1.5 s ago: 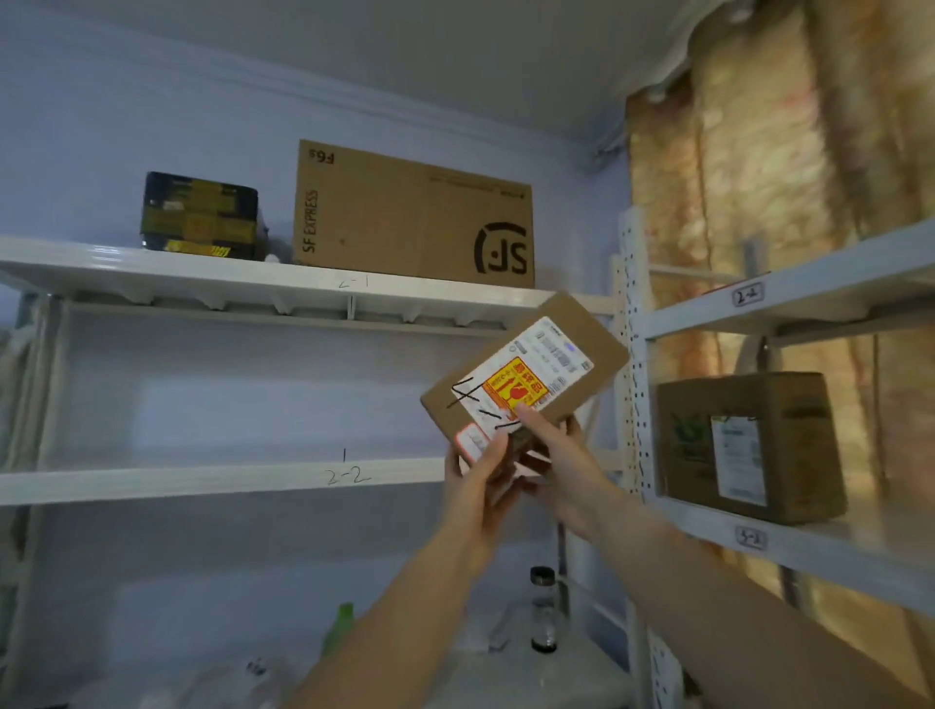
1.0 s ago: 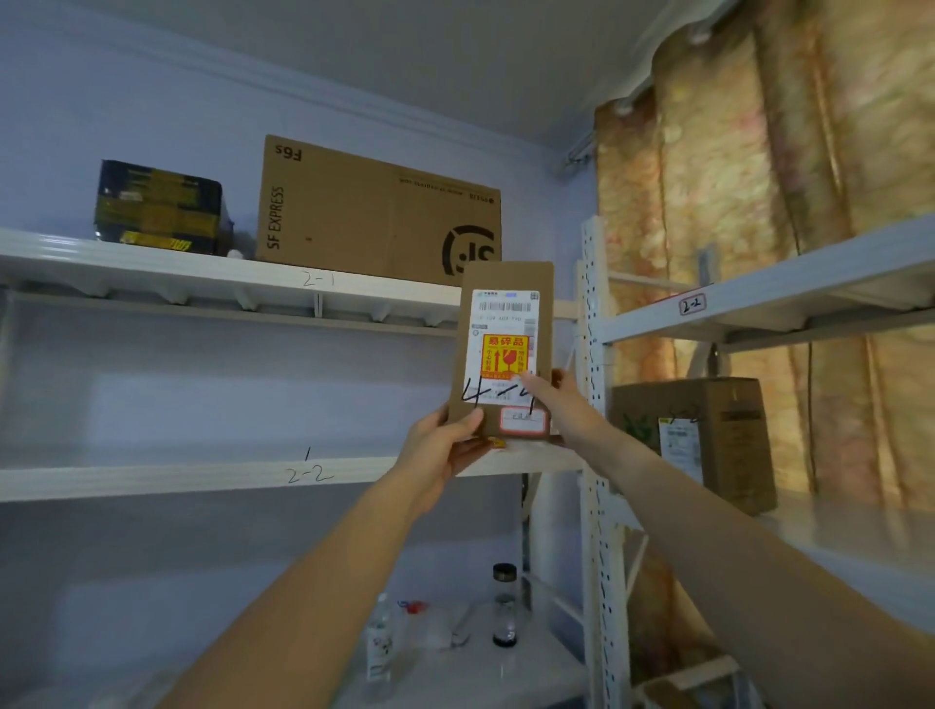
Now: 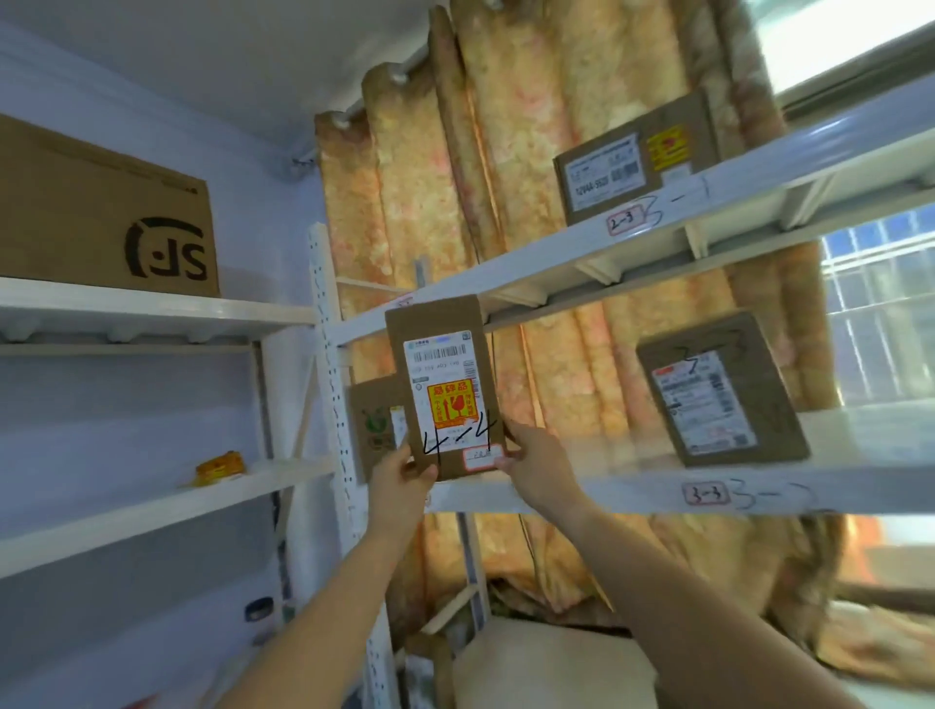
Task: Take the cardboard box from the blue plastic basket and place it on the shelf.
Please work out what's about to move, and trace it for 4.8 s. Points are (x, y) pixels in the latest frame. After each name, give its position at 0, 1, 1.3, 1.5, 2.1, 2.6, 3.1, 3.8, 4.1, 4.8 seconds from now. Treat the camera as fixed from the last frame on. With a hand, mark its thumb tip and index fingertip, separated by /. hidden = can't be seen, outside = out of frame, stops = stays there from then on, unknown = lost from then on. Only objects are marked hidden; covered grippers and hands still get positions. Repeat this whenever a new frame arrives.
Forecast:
cardboard box marked 4-4 with yellow fragile sticker: (446, 387) outside outside outside outside outside outside hidden hidden hidden
left hand: (430, 475)/(433, 441) outside outside outside outside outside outside outside/(533, 691) outside outside
right hand: (496, 455)/(485, 422) outside outside outside outside outside outside outside/(711, 656) outside/(424, 624) outside

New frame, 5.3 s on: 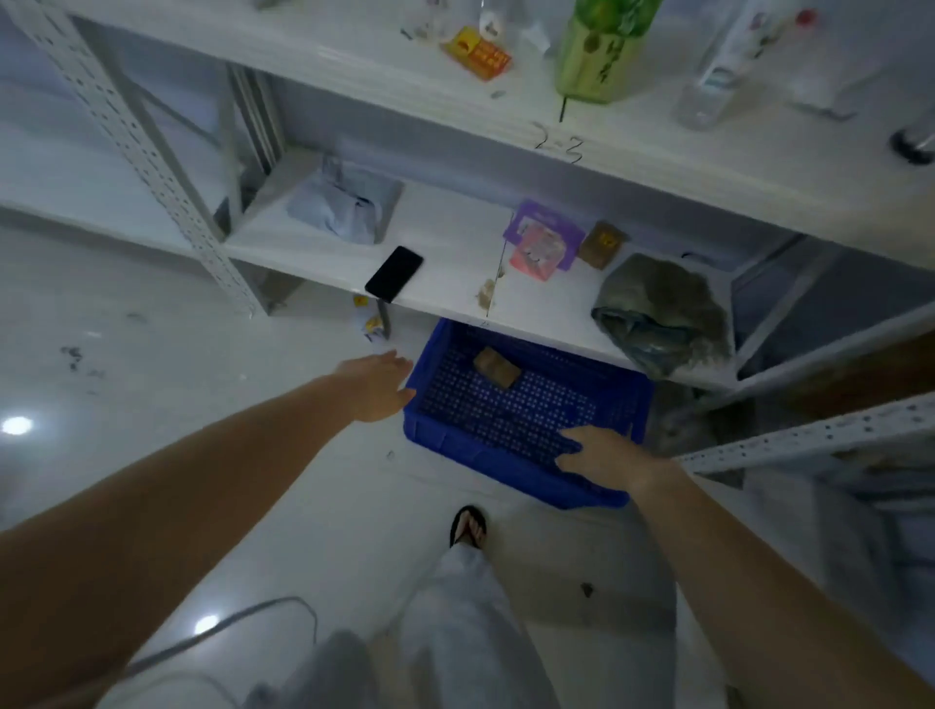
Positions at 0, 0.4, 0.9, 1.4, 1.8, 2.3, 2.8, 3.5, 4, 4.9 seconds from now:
small taped cardboard box with white labels marked 4-3: (497, 367) (497, 367) (497, 367) (485, 381) (489, 393) (554, 304) outside hidden hidden hidden
left hand: (416, 384)/(410, 352) (445, 368)/(440, 348) (461, 396)/(458, 380) (465, 389)/(456, 394) (490, 396)/(488, 391) (549, 349)/(549, 322) outside unknown
right hand: (563, 454)/(572, 448) (538, 408)/(542, 409) (492, 400)/(500, 377) (485, 385)/(489, 389) (507, 400)/(496, 406) (569, 334)/(561, 323) outside unknown

